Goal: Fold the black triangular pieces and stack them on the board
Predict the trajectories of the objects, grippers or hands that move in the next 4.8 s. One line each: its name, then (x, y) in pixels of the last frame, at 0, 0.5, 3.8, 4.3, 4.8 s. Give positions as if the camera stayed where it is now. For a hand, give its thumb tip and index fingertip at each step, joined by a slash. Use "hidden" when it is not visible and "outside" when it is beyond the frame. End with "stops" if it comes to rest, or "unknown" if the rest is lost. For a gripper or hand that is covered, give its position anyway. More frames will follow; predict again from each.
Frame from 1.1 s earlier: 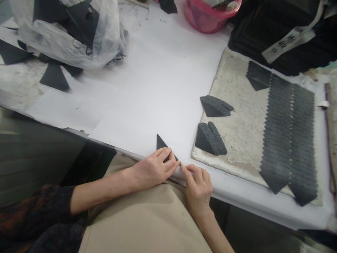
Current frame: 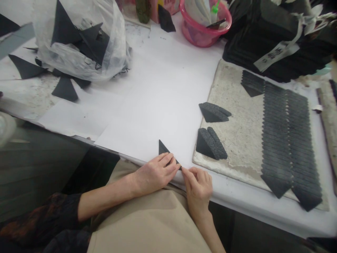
black triangular piece: (166, 153) (167, 155) hidden (156, 191) (161, 185)

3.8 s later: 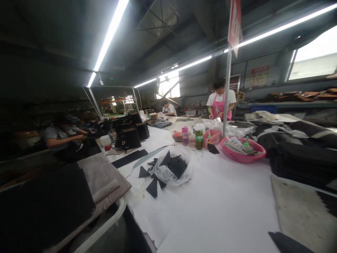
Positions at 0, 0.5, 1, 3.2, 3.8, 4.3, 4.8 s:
black triangular piece: hidden outside outside (192, 222) hidden hidden hidden

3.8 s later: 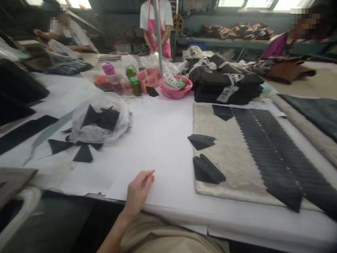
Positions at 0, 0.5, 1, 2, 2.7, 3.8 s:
black triangular piece: (202, 171) (202, 171) (202, 170) (182, 211) (177, 203) (176, 205)
left hand: (153, 177)/(154, 173) (165, 186)/(167, 182) (168, 187)/(171, 183) (173, 194)/(175, 186) (168, 193)/(171, 187) (166, 195)/(171, 189)

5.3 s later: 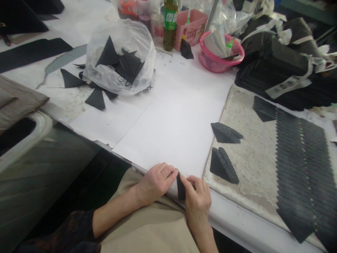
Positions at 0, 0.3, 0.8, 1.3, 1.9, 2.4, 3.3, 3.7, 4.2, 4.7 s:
black triangular piece: (181, 187) (177, 181) (177, 179) (177, 180) (177, 182) (180, 182) (183, 183) (181, 178) (181, 177) (180, 175)
left hand: (172, 175)/(178, 171) (170, 171)/(175, 166) (171, 172)/(174, 167) (169, 175)/(177, 167) (172, 175)/(179, 169) (171, 176)/(180, 169) (174, 182)/(184, 174) (176, 178)/(184, 173) (178, 181)/(186, 174) (181, 185)/(189, 179)
right hand: (187, 184)/(181, 176) (183, 177)/(178, 170) (184, 178)/(179, 171) (183, 178)/(179, 171) (183, 178)/(178, 170) (192, 188)/(186, 181) (195, 193)/(190, 188) (192, 188)/(188, 182) (197, 193)/(191, 186) (198, 194)/(193, 189)

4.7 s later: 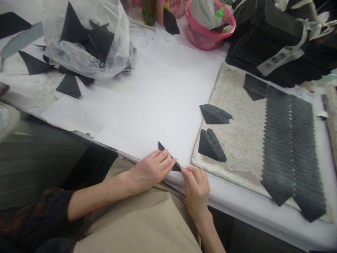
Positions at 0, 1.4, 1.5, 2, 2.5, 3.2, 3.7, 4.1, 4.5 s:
left hand: (168, 166)/(176, 160) (172, 173)/(183, 167) stops
right hand: (185, 173)/(181, 169) (187, 175)/(183, 172) (187, 175)/(184, 173) (188, 175)/(184, 173) (189, 176)/(185, 173) (190, 180)/(185, 173) stops

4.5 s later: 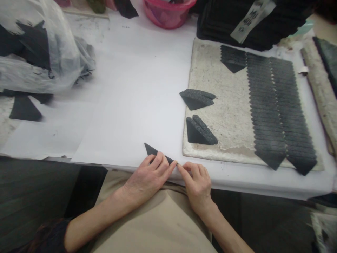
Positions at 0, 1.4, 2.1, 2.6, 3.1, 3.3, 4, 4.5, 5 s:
black triangular piece: (156, 155) (162, 160) (165, 181) (166, 183) (173, 175) (174, 174) (167, 167) (155, 170) (142, 164)
left hand: (164, 170)/(175, 161) (167, 166)/(171, 160) (173, 171)/(167, 178) (173, 174)/(170, 181) (156, 171)/(151, 181) (155, 170)/(148, 181) (163, 169)/(162, 166) (164, 167)/(159, 173) (146, 155)/(147, 161)
right hand: (184, 171)/(178, 165) (178, 170)/(178, 172) (179, 171)/(179, 175) (179, 169)/(179, 176) (193, 165)/(194, 173) (196, 162)/(192, 170) (196, 161)/(191, 168) (168, 167)/(170, 177) (165, 168)/(166, 178)

